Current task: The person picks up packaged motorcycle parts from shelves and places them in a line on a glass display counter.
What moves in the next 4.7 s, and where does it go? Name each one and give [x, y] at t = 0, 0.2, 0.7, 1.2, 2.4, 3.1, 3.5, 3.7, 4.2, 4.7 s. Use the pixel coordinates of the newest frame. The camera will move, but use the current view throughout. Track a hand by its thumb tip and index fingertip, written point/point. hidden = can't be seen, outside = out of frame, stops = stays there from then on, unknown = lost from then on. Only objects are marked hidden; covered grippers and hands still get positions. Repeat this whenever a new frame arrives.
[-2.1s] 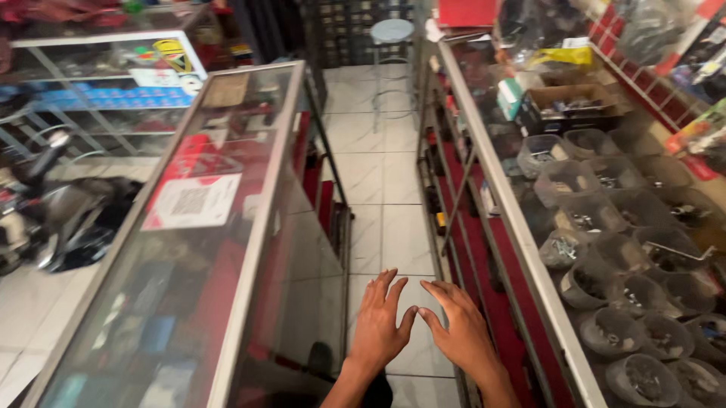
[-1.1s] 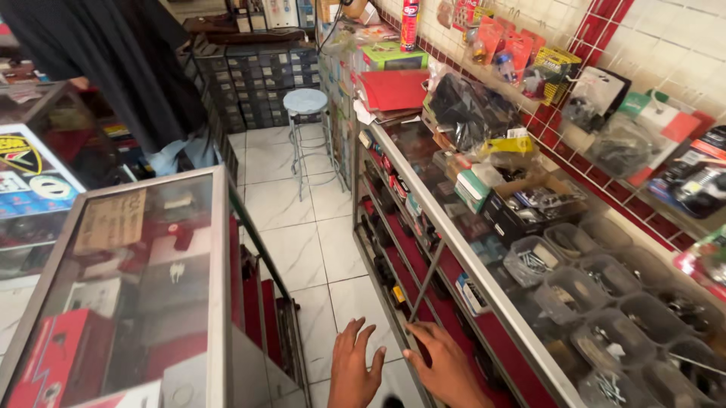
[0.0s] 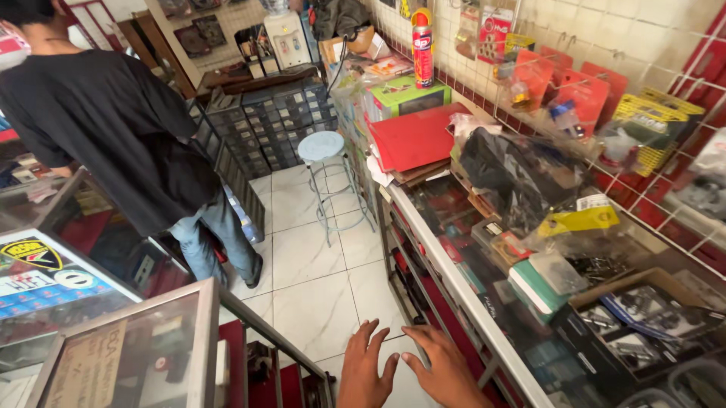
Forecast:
left hand: [395, 357]/[386, 330] [389, 325]/[380, 300] [351, 229]/[346, 208] [349, 187]/[345, 167] [405, 13]/outside outside outside outside outside outside
right hand: [405, 356]/[403, 327] [397, 323]/[398, 298] [363, 231]/[366, 210] [355, 181]/[359, 164] [422, 16]/outside outside outside outside outside outside

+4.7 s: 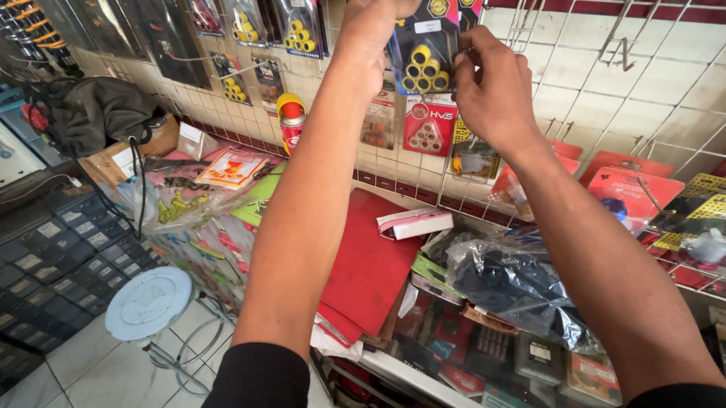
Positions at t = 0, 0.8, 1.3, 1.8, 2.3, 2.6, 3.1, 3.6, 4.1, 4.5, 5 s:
blister pack of yellow roller weights: [425, 50] [426, 51] [365, 200] [327, 322] outside outside outside hidden hidden hidden hidden
left hand: [415, 4]/[415, 0] [404, 29]/[402, 8] [357, 252]/[307, 187] [325, 369]/[286, 337] outside outside unknown
right hand: [466, 55]/[461, 50] [478, 60]/[476, 55] [415, 221]/[412, 179] [369, 341]/[355, 297] outside outside outside unknown

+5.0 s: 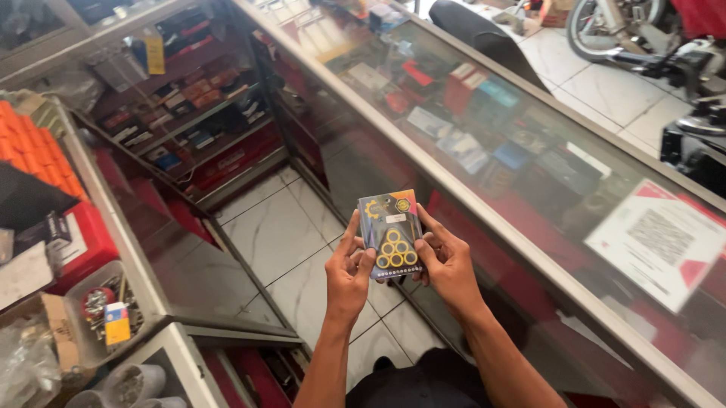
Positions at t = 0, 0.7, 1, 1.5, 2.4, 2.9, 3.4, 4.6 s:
blister pack of yellow roller weights: [391, 233] [346, 168] [346, 156] [352, 118] [359, 74] [369, 59] [393, 63] [399, 53]
left hand: [374, 252]/[358, 214] [336, 195]/[323, 164] [336, 184]/[326, 153] [338, 143]/[335, 116] [353, 108]/[362, 101] [366, 113]/[381, 93] [381, 83]/[394, 69] [379, 89]/[394, 77]
right hand: [415, 243]/[416, 207] [370, 184]/[372, 156] [370, 175]/[373, 149] [370, 145]/[387, 116] [355, 126]/[375, 99] [371, 117]/[392, 96] [395, 111]/[417, 93] [403, 100]/[419, 80]

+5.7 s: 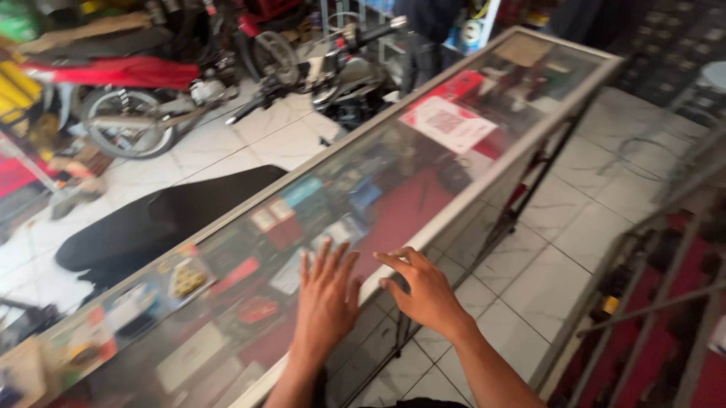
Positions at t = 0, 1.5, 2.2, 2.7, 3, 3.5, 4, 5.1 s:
left hand: [358, 279]/[355, 253] [661, 322]/[683, 304] [702, 228]/[715, 212] outside outside outside outside outside
right hand: [381, 282]/[375, 254] [679, 329]/[699, 306] outside outside outside outside outside outside

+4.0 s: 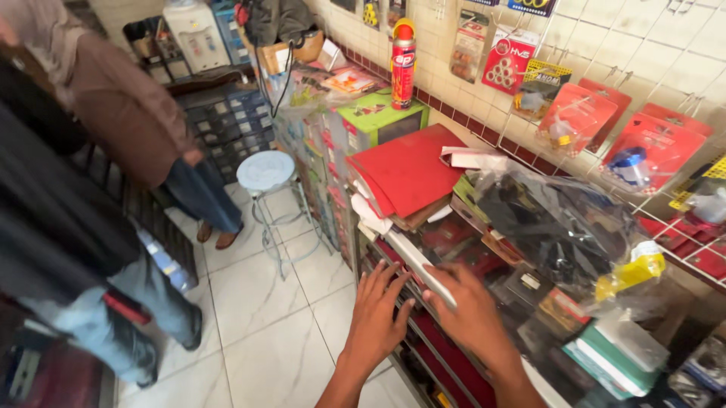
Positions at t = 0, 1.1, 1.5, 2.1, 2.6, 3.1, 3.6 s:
blister pack of yellow roller weights: [532, 3] [532, 3] [532, 3] [532, 3] outside outside outside
left hand: [411, 303]/[407, 274] [447, 79]/[453, 38] outside outside outside outside outside
right hand: [430, 292]/[426, 267] [475, 22]/outside outside outside outside outside outside

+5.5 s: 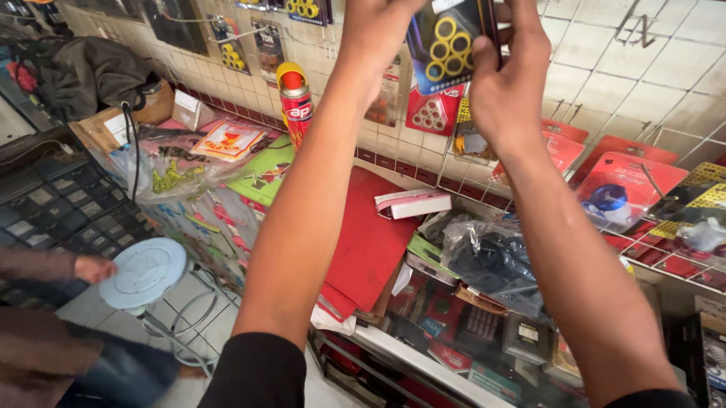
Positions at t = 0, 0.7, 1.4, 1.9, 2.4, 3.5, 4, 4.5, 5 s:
blister pack of yellow roller weights: [449, 32] [415, 233] [376, 371] outside outside hidden hidden hidden hidden
right hand: [481, 39]/outside [439, 255]/[452, 205] [399, 382]/[390, 332] outside outside unknown

